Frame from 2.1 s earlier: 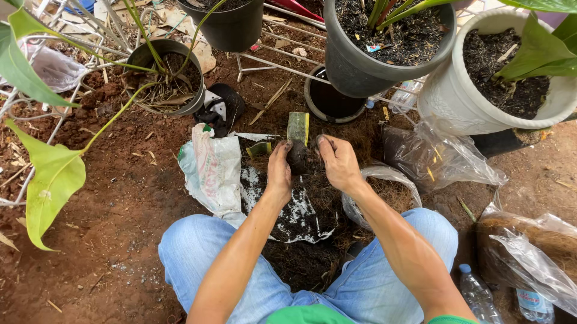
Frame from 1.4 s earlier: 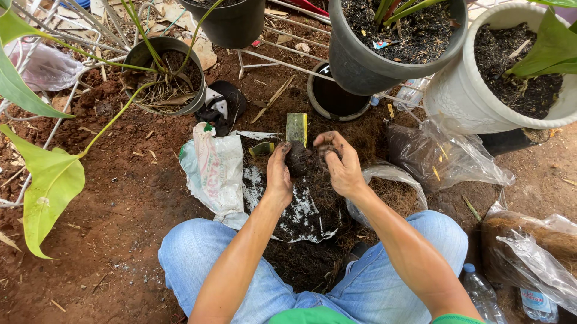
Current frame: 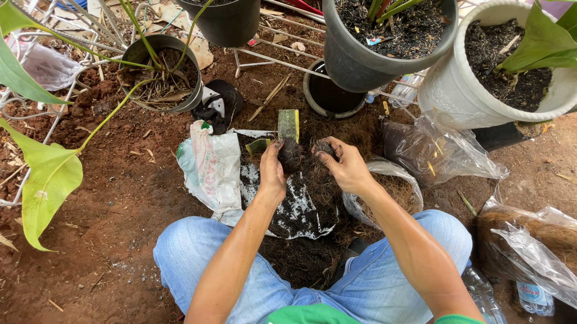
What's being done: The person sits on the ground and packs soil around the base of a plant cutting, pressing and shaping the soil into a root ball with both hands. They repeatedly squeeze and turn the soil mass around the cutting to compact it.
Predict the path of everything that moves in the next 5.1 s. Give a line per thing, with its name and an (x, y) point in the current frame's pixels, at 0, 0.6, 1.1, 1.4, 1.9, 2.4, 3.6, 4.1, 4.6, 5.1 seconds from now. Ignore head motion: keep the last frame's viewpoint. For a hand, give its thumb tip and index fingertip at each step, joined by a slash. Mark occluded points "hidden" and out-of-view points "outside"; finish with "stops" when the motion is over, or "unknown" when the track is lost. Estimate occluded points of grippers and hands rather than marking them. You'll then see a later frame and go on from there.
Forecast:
snake plant cutting with soil ball: (289, 142) (290, 143) (290, 144) (290, 143) (291, 146) (297, 149) (298, 148) (301, 150) stops
left hand: (276, 144)/(287, 139) (277, 144)/(287, 142) (278, 145)/(288, 140) (279, 143)/(289, 140) (276, 142)/(291, 145) (279, 143)/(292, 147) (284, 145)/(291, 140) (288, 150)/(300, 142) (284, 148)/(293, 143) (291, 145)/(295, 141)
right hand: (321, 156)/(322, 146) (321, 148)/(317, 146) (324, 152)/(316, 142) (322, 157)/(314, 146) (318, 155)/(311, 146) (317, 157)/(313, 139) (313, 160)/(308, 147) (311, 158)/(309, 148) (300, 166)/(308, 156) (301, 167)/(308, 159)

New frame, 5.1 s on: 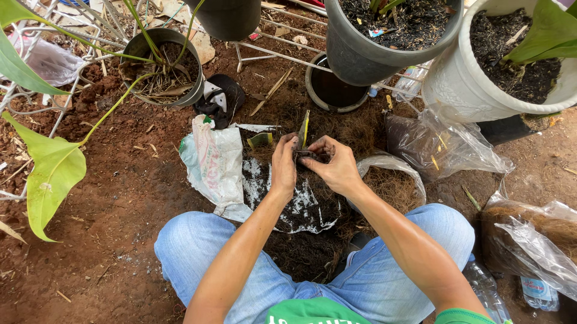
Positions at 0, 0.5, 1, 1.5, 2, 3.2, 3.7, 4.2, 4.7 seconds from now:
snake plant cutting with soil ball: (302, 146) (297, 145) (297, 141) (294, 143) (284, 138) (298, 142) (294, 141) (283, 137) (304, 139)
left hand: (292, 139)/(296, 135) (285, 138)/(285, 135) (287, 138)/(292, 133) (280, 134)/(288, 133) (269, 133)/(280, 134) (294, 135)/(294, 134) (285, 133)/(289, 135) (260, 138)/(277, 132) (293, 136)/(298, 127)
right hand: (302, 161)/(309, 153) (303, 161)/(302, 153) (305, 156)/(308, 161) (298, 165)/(302, 163) (316, 155)/(317, 158) (307, 167)/(308, 161) (308, 166)/(314, 166) (321, 159)/(325, 154) (310, 155)/(312, 141)

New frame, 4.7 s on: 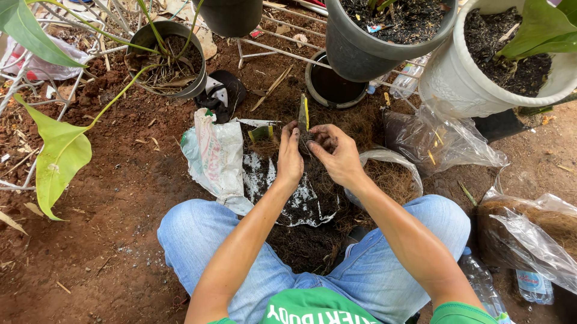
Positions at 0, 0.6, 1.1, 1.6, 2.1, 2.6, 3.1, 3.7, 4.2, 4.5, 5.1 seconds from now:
snake plant cutting with soil ball: (304, 131) (304, 134) (303, 137) (302, 140) (306, 144) (304, 136) (308, 136) (291, 125) (297, 127) (299, 128) (309, 130)
left hand: (293, 128)/(298, 121) (290, 132)/(298, 134) (278, 130)/(292, 129) (283, 127)/(300, 139) (292, 127)/(309, 146) (279, 125)/(300, 136) (282, 127)/(303, 140) (296, 127)/(289, 121) (303, 131)/(295, 124) (304, 131)/(296, 122) (311, 138)/(309, 126)
right hand: (309, 146)/(312, 132) (310, 152)/(310, 146) (306, 157)/(310, 150) (301, 156)/(311, 144) (305, 159)/(316, 152) (300, 151)/(302, 143) (304, 149)/(303, 140) (302, 155)/(310, 133) (309, 148)/(313, 137) (311, 146)/(315, 139) (319, 146)/(323, 134)

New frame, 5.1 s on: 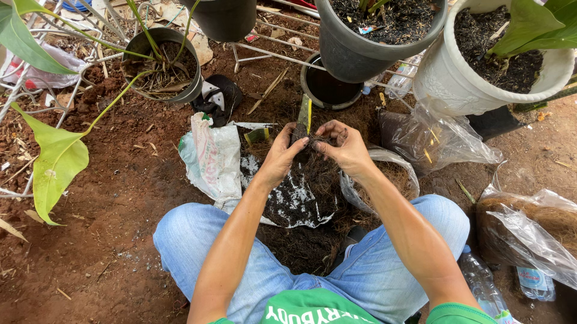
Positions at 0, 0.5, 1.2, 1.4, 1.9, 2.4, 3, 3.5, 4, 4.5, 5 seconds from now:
snake plant cutting with soil ball: (304, 131) (311, 141) (310, 144) (311, 145) (313, 146) (322, 145) (318, 128) (321, 121) (321, 114) stops
left hand: (306, 139)/(305, 128) (314, 150)/(316, 137) (304, 146)/(314, 137) (307, 145)/(316, 136) (306, 140)/(320, 150) (280, 134)/(316, 140) (258, 140)/(290, 128) (264, 124)/(288, 122) (262, 123)/(286, 124) (282, 115)/(292, 110) (277, 121)/(294, 119)
right hand: (314, 147)/(318, 135) (316, 157)/(325, 139) (316, 155)/(298, 137) (317, 144)/(301, 139) (320, 140)/(304, 127) (311, 139)/(310, 130) (308, 128)/(300, 114) (306, 123)/(299, 109) (301, 125)/(305, 107) (317, 107)/(305, 100) (314, 112)/(303, 101)

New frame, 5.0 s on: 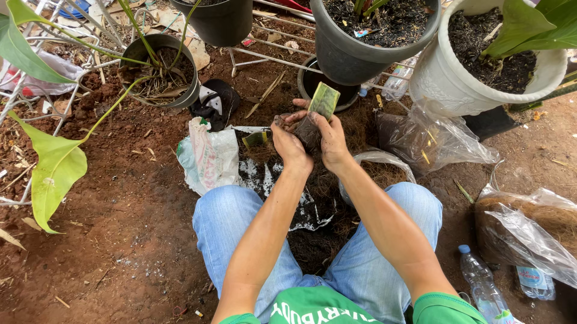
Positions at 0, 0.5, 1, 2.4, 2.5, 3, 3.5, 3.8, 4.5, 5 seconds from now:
left hand: (275, 124)/(292, 122) (267, 136)/(289, 127) (263, 123)/(282, 116) (267, 127)/(289, 117) (280, 121)/(304, 110) (290, 111)/(309, 114) (285, 110)/(303, 115) (287, 114)/(304, 112) stops
right hand: (311, 116)/(300, 104) (298, 123)/(288, 104) (302, 114)/(297, 101) (300, 123)/(292, 113) (305, 123)/(300, 105) (315, 111)/(309, 106) (311, 116)/(299, 116) (305, 126)/(298, 114) (303, 119)/(295, 114) (306, 126)/(302, 121)

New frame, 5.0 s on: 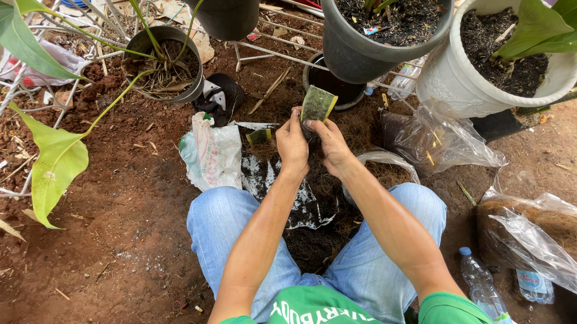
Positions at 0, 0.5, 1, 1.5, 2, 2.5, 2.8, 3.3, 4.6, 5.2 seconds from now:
snake plant cutting with soil ball: (315, 114) (317, 117) (312, 114) (310, 115) (301, 115) (299, 116) (302, 117) (299, 118) (316, 124) (319, 125)
left hand: (294, 113)/(308, 110) (297, 113)/(312, 111) (287, 113)/(308, 113) (282, 112)/(302, 110) (278, 111)/(299, 112) (276, 118)/(292, 116) (276, 117)/(293, 112) (268, 116)/(290, 113) (292, 118)/(308, 116) (269, 122)/(252, 124)
right hand: (311, 124)/(307, 120) (319, 119)/(313, 122) (305, 123)/(299, 113) (299, 134)/(296, 111) (300, 134)/(299, 115) (294, 139)/(296, 118) (295, 131)/(294, 116) (289, 144)/(290, 115) (308, 121)/(301, 101) (303, 122)/(302, 125)

